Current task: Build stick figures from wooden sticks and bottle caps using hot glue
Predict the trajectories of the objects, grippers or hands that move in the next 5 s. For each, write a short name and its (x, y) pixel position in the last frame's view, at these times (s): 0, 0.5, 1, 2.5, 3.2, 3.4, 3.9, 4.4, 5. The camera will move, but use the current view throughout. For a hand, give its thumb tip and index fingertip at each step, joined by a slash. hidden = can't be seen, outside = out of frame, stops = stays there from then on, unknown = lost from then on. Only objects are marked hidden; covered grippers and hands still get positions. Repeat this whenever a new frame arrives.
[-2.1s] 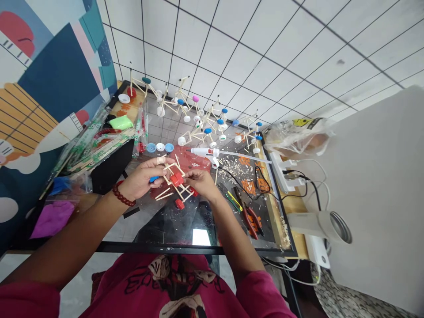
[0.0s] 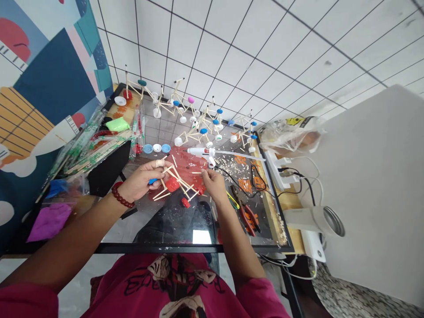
left hand: (166, 175)/(171, 167) (171, 181)/(177, 174) (172, 178)/(178, 171) (166, 177)/(178, 174) (170, 176)/(168, 155) (171, 176)/(177, 165) (167, 175)/(176, 169) (171, 185)/(173, 161) (171, 184)/(175, 168)
right hand: (201, 170)/(199, 179) (194, 198)/(193, 180) (195, 197)/(188, 188) (197, 193)/(195, 194) (199, 188)/(197, 188) (196, 189)/(195, 190) (196, 188)/(196, 187) (195, 189)/(200, 174) (199, 184)/(196, 179)

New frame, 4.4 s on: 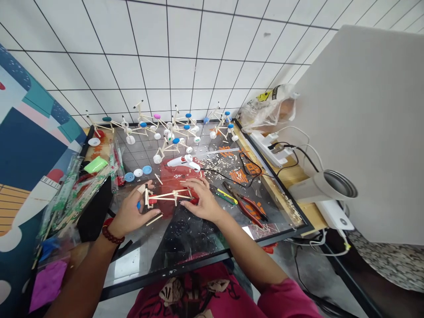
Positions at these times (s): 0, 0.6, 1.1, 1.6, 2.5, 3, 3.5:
left hand: (158, 207)/(152, 183) (158, 205)/(157, 189) (156, 206)/(159, 191) (156, 206)/(160, 192) (155, 205)/(159, 192) (157, 205)/(160, 192) (154, 203)/(157, 190)
right hand: (182, 203)/(182, 187) (182, 197)/(179, 193) (181, 197)/(177, 194) (179, 199)/(178, 195) (178, 200)/(181, 201) (179, 199)/(182, 201) (176, 202)/(177, 186)

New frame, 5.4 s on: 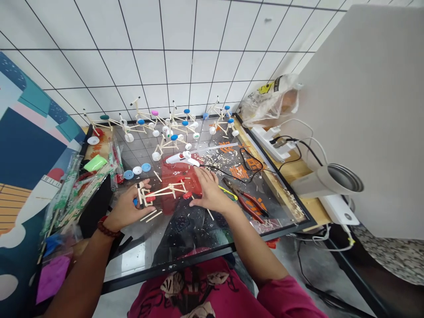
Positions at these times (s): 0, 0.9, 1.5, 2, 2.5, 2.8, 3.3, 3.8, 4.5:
left hand: (154, 205)/(150, 189) (154, 204)/(151, 187) (154, 204)/(151, 183) (153, 205)/(150, 186) (153, 206)/(150, 182) (153, 208)/(150, 181) (153, 209)/(151, 180) (152, 207)/(152, 194) (152, 207)/(153, 192)
right hand: (190, 201)/(192, 166) (180, 205)/(178, 173) (178, 208)/(180, 171) (184, 210)/(186, 172) (182, 212)/(182, 174) (181, 213)/(182, 174) (180, 209)/(182, 174) (181, 207)/(182, 173) (173, 204)/(175, 184)

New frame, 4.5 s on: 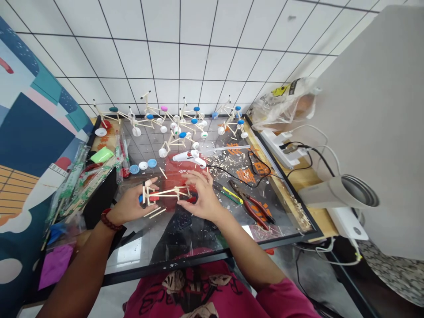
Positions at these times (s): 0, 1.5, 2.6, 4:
left hand: (157, 204)/(159, 188) (163, 195)/(162, 198) (159, 204)/(158, 184) unknown
right hand: (179, 202)/(182, 183) (183, 195)/(182, 198) (179, 198)/(180, 191) (189, 211)/(191, 171)

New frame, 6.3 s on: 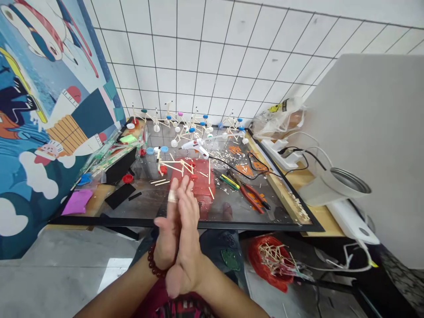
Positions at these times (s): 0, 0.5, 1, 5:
small lump of blue clay: hidden (190, 220) (216, 146) hidden
left hand: (153, 222)/(184, 187) (172, 197)/(194, 171) (199, 109)/(224, 102) (206, 119)/(218, 117)
right hand: (149, 254)/(189, 193) (181, 207)/(210, 164) (215, 130)/(239, 64) (202, 131)/(218, 85)

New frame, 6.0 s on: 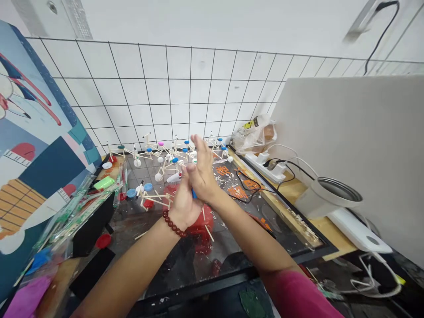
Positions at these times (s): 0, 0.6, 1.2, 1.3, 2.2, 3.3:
small lump of blue clay: (194, 193) (185, 191) hidden hidden (185, 167) (188, 161)
left hand: (185, 165)/(202, 161) (171, 164)/(185, 163) (170, 160)/(191, 162) (169, 158)/(193, 160) (173, 151)/(181, 151) (186, 166)/(184, 160)
right hand: (183, 166)/(191, 136) (178, 163)/(174, 154) (177, 165)/(176, 148) (174, 166)/(175, 149) (186, 174)/(180, 165) (188, 167)/(184, 160)

